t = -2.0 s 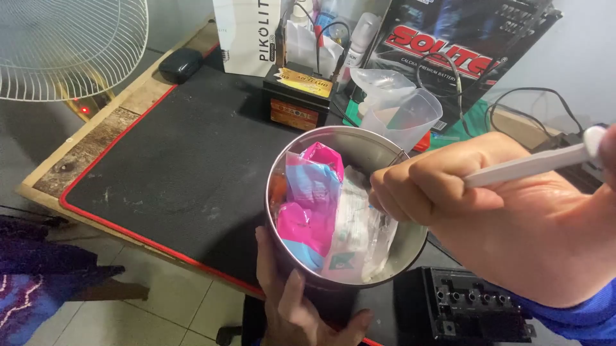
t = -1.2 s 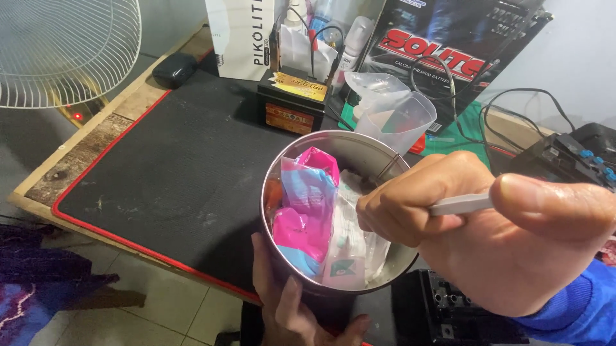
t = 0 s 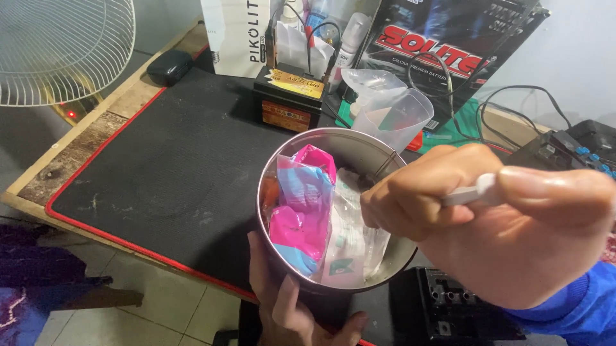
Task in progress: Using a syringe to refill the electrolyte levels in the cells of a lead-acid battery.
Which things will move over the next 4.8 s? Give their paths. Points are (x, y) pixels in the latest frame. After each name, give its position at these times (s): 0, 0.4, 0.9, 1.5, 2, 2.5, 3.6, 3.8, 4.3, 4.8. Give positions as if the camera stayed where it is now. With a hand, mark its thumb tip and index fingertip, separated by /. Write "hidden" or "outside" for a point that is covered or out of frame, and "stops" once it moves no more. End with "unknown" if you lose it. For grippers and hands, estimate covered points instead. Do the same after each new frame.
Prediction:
clear plastic syringe with white plunger: (448, 199) (434, 208) (465, 179) (409, 132) (410, 158) (410, 188) (396, 164) (397, 179) (452, 195) (453, 213)
left hand: (358, 314)/(288, 276) (358, 313)/(285, 276) (359, 314)/(289, 273) (361, 312)/(286, 275) (360, 314)/(287, 276) (361, 315)/(289, 276) (362, 318)/(288, 278) (337, 344)/(269, 292) (431, 205)/(427, 200) (435, 211)/(437, 211)
right hand: (499, 199)/(476, 202) (457, 203)/(459, 204) (505, 155)/(487, 195) (422, 112)/(439, 130) (435, 165)/(459, 181) (424, 171)/(429, 201) (416, 162)/(374, 178) (432, 159)/(393, 180) (473, 218)/(417, 214) (457, 211)/(442, 211)

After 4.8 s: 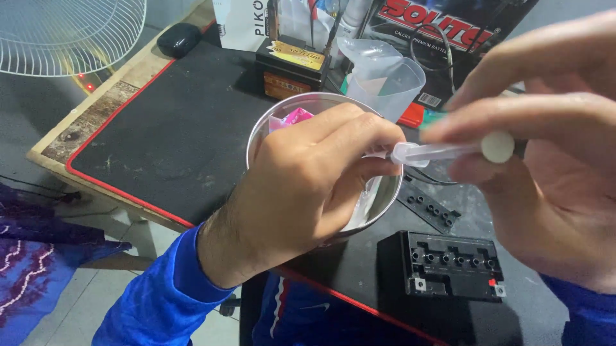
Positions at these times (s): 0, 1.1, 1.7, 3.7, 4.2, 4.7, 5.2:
clear plastic syringe with white plunger: (409, 154) (408, 160) (385, 160) (379, 176) (403, 188) (390, 183) (391, 187)
left hand: (397, 154)/(396, 152) (380, 162)/(382, 161) (381, 165)/(383, 165) (381, 166)/(378, 175) (386, 178)/(378, 180) (387, 182)/(378, 183) (389, 184)/(381, 186)
right hand: (409, 148)/(401, 152) (520, 146)/(525, 126) (410, 150)/(419, 158) (394, 168)/(394, 181) unknown

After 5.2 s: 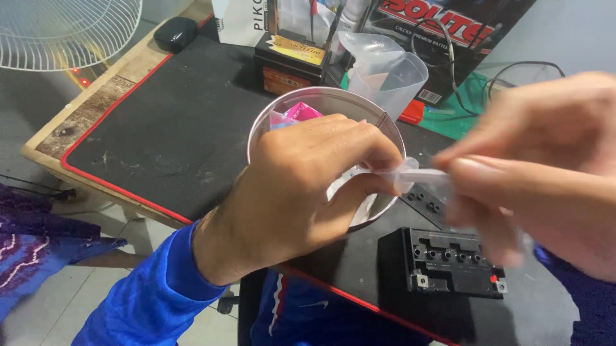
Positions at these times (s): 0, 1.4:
right hand: (439, 170)/(423, 166) (414, 180)/(420, 188)

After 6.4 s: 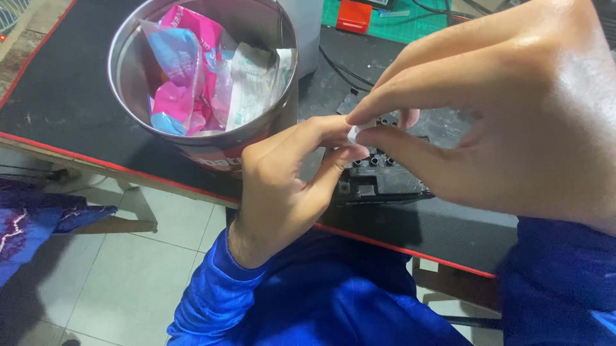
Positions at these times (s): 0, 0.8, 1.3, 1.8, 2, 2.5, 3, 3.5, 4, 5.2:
clear plastic syringe with white plunger: (354, 136) (346, 134) (339, 135) (349, 138) (350, 138) (337, 141) hidden hidden hidden (334, 147)
left hand: (357, 143)/(358, 128) (347, 147)/(344, 136) (349, 142)/(345, 141) (346, 144)/(359, 131) (347, 146)/(357, 122) (337, 153)/(355, 136) (331, 154)/(351, 137) (335, 151)/(346, 150) (336, 151)/(344, 159) (333, 164)/(358, 142)

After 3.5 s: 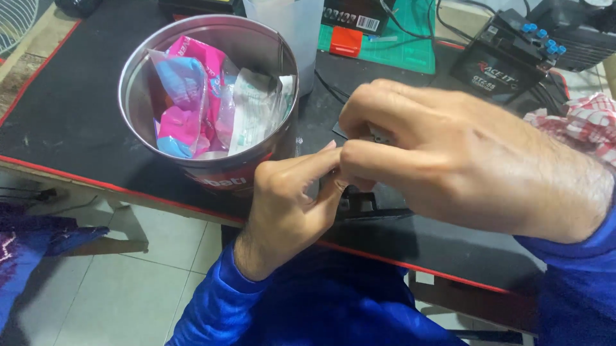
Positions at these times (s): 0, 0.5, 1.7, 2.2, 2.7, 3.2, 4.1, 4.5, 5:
clear plastic syringe with white plunger: hidden hidden (347, 165) (354, 158) (362, 149) (366, 148) stops
left hand: (344, 168)/(354, 167) (344, 168)/(352, 176) (346, 182)/(367, 160) (329, 199)/(366, 161) (324, 208)/(360, 160) (330, 207)/(359, 162) (337, 195)/(362, 167) (361, 183)/(370, 167) (354, 185)/(372, 164)
right hand: (390, 136)/(365, 167) (398, 142)/(369, 169) (366, 130)/(366, 151) (352, 138)/(368, 136) (381, 102)/(389, 108) (392, 101)/(397, 108) (397, 97)/(403, 101) (392, 100)/(406, 101) (386, 105)/(403, 112)

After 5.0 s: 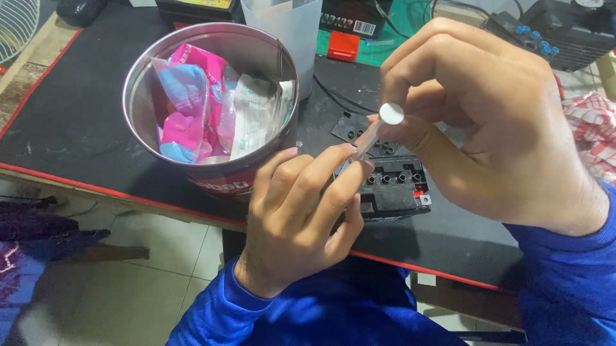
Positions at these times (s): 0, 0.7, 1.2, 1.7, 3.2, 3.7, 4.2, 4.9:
clear plastic syringe with white plunger: (362, 149) (362, 147) (360, 147) (361, 146) (361, 147) (361, 148) (361, 148) (353, 158)
left hand: (348, 186)/(366, 165) (352, 194)/(362, 163) (351, 198)/(361, 165) (364, 205)/(368, 165) (358, 205)/(365, 163) (360, 203)/(370, 162) (358, 204)/(369, 165) (345, 214)/(324, 188)
right hand: (377, 107)/(393, 114) (379, 106)/(392, 105) (389, 101)/(394, 101) (386, 107)/(396, 101) (393, 107)/(390, 103) (396, 110)/(389, 110) (394, 108)/(395, 104) (361, 158)/(338, 146)

